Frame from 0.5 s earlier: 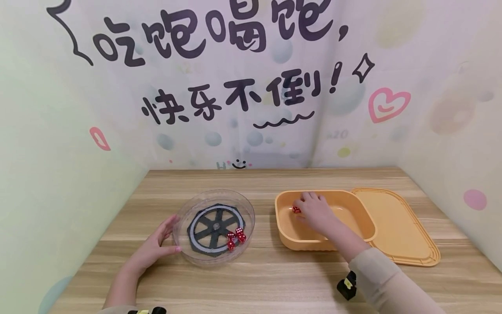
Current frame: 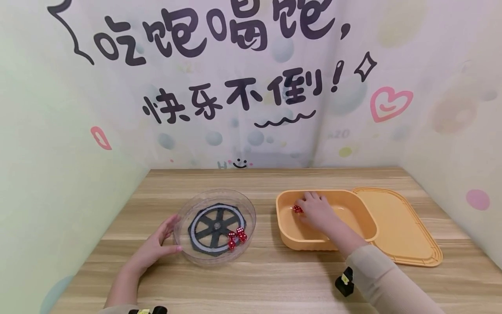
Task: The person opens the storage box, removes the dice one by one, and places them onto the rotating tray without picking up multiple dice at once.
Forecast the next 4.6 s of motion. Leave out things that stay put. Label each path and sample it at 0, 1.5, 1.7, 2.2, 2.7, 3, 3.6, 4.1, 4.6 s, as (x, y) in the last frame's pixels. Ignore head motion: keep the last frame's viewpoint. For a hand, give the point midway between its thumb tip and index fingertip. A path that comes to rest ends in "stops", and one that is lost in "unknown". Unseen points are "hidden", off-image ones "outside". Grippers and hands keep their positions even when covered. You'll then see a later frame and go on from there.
red die with white pips: (296, 209) (300, 212) (299, 210) (298, 209) (292, 209) (287, 209) (276, 213) (268, 217) (260, 218)
right hand: (297, 211) (297, 215) (297, 215) (295, 213) (290, 213) (285, 213) (275, 217) (267, 219) (258, 220)

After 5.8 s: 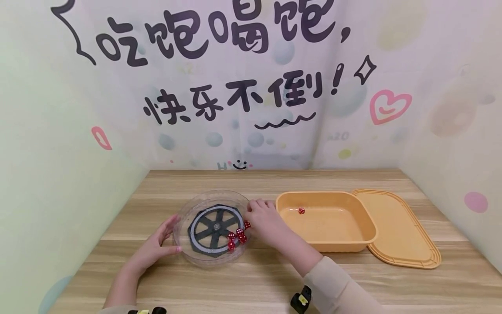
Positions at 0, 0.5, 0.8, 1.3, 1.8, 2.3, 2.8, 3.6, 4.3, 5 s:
right hand: (244, 227) (244, 223) (245, 222) (251, 221) (258, 219) (270, 217) (282, 216) (298, 216) (303, 214) (302, 215)

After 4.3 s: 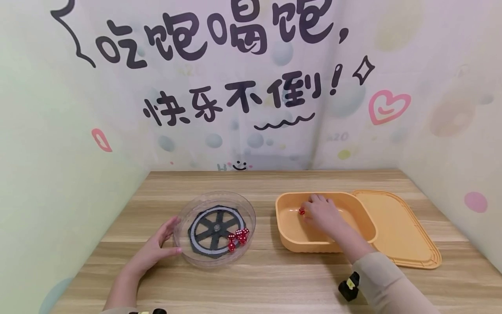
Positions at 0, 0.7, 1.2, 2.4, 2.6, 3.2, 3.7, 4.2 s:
red die with white pips: (302, 211) (302, 212) (303, 216) (298, 212) (296, 212) (287, 212) (278, 215) (261, 221)
right hand: (303, 214) (302, 215) (301, 219) (296, 218) (294, 217) (286, 216) (276, 219) (260, 225)

